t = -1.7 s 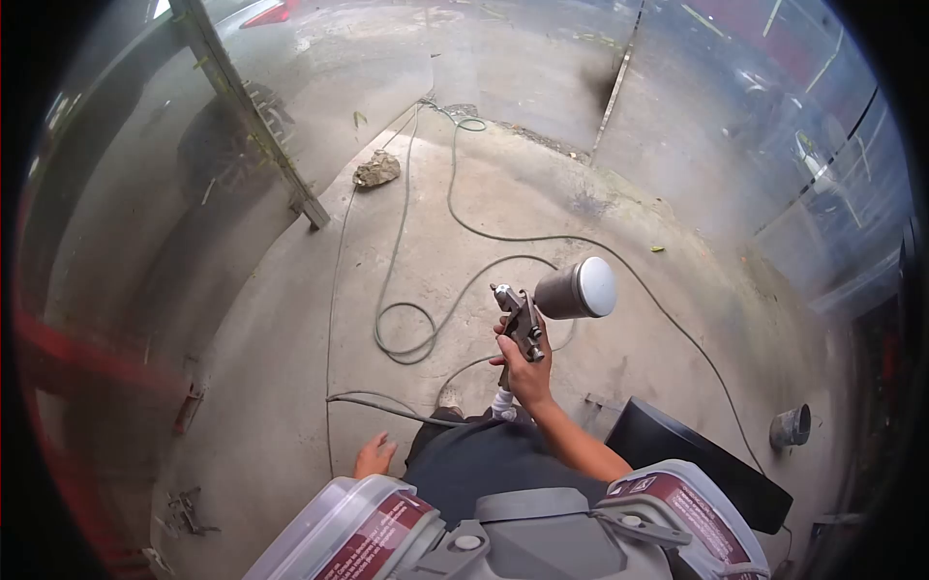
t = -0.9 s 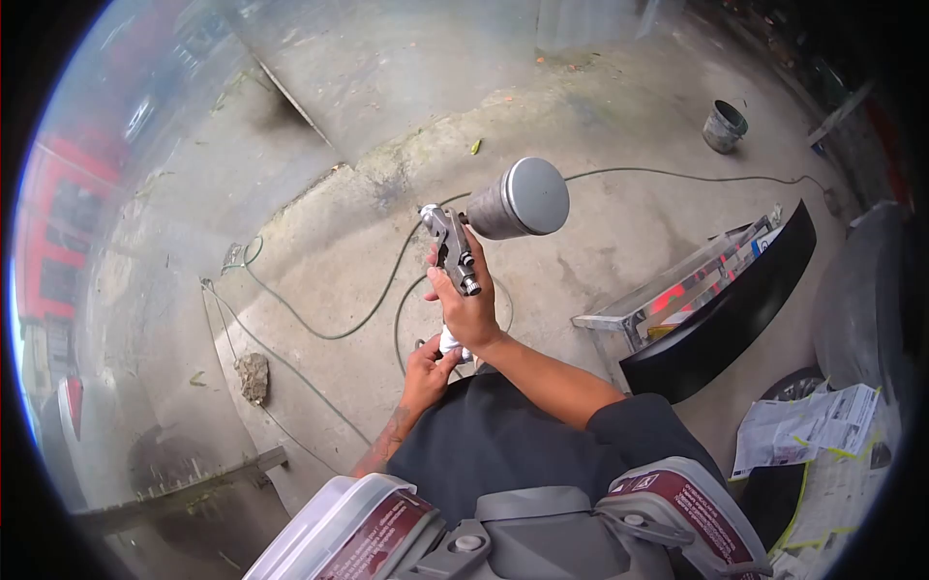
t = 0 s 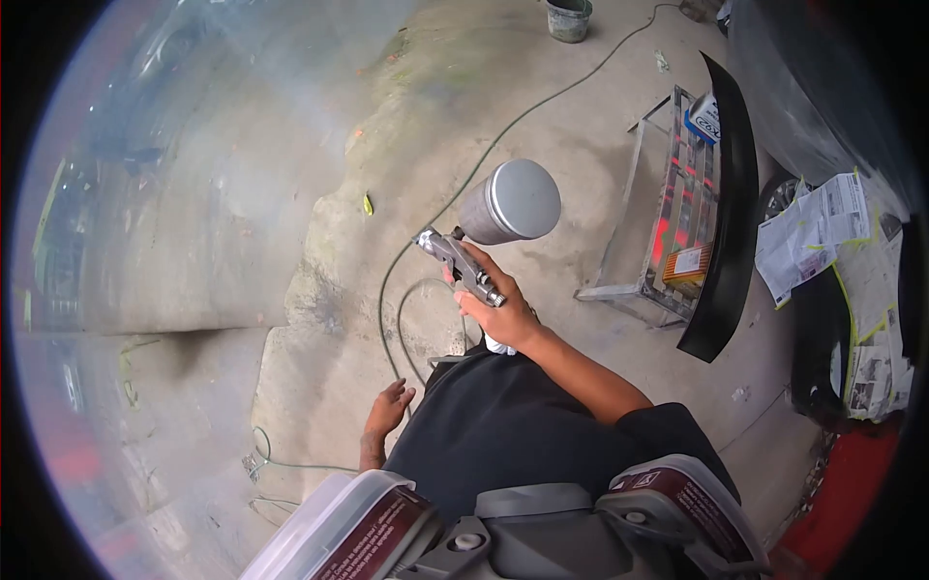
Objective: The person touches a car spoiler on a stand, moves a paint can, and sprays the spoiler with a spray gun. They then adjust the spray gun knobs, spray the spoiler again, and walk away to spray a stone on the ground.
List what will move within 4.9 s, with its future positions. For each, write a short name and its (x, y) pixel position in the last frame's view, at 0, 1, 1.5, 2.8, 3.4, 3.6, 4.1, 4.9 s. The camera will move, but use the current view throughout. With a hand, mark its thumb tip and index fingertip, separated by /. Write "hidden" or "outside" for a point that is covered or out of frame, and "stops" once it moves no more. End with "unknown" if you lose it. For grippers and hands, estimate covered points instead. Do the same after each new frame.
metal spray gun with paint cup: (467, 258) (591, 63) (624, 44) outside outside outside outside outside
round grey paint cup lid: (525, 199) (628, 55) (666, 49) outside outside outside outside outside
green air hose: (401, 312) (528, 50) (540, 13) outside outside outside outside outside
left hand: (412, 390)/(403, 381) (431, 185)/(424, 197) (457, 88)/(452, 100) outside outside outside outside outside
right hand: (464, 296)/(457, 243) (577, 73)/(588, 57) (603, 41)/(612, 42) outside outside outside outside outside

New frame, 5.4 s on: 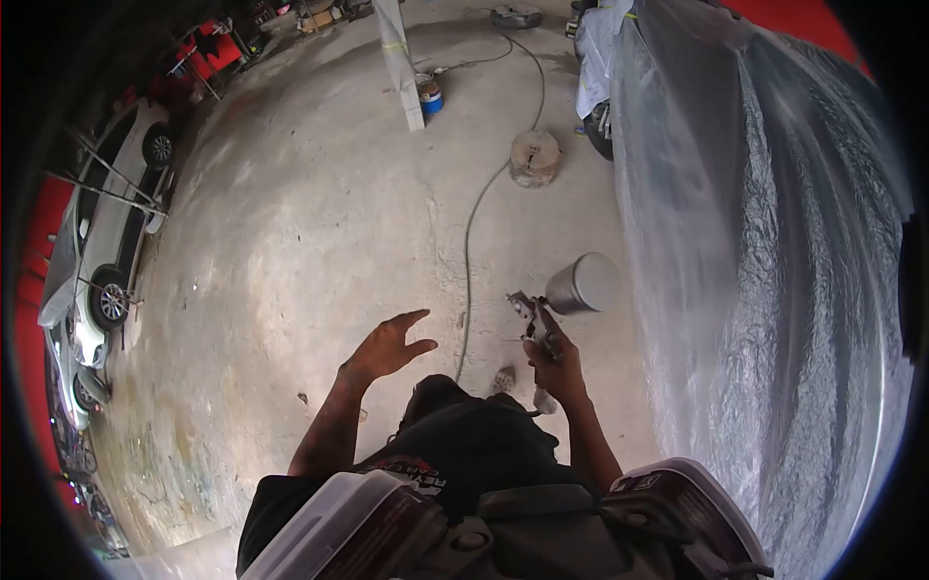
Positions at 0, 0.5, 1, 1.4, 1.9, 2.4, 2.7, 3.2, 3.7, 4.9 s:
metal spray gun with paint cup: (543, 316) (592, 210) (563, 135) (552, 122) (538, 127) (537, 134) stops
round grey paint cup lid: (595, 281) (642, 205) (597, 121) (574, 108) (554, 115) (555, 124) stops
green air hose: (467, 261) (481, 166) (484, 138) (502, 133) (502, 146) (494, 160) (491, 167) (484, 175) (490, 332) (490, 332)
left hand: (434, 347)/(425, 312) (461, 278)/(451, 267) (429, 192)/(417, 191) (456, 225)/(444, 234) (487, 168)/(472, 185) (490, 157)/(478, 165) (496, 155)/(487, 165) (498, 168)/(490, 178) (529, 169)/(526, 174) unknown
right hand: (526, 347)/(540, 311) (579, 227)/(593, 213) (556, 147)/(565, 142) (547, 129)/(552, 129) (534, 133)/(538, 132) (534, 139)/(539, 140) (533, 142)/(540, 144) (532, 145)/(542, 145) (553, 167)/(552, 164) (534, 166)/(521, 172)

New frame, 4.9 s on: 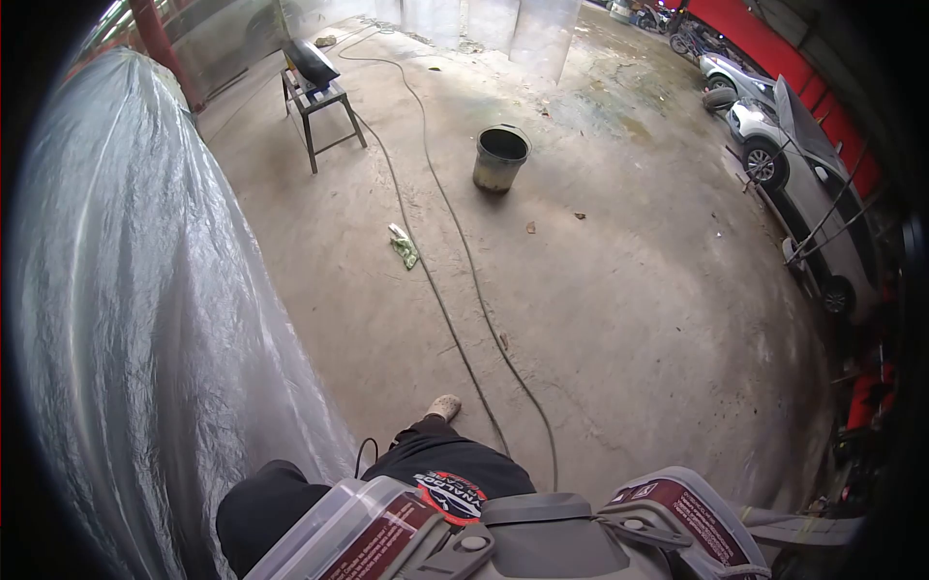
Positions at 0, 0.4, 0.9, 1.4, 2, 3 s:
right hand: (527, 472)/(536, 463) (538, 479)/(545, 473) (538, 523)/(541, 522) (513, 537)/(515, 536) (527, 509)/(527, 510) (659, 423)/(661, 423)

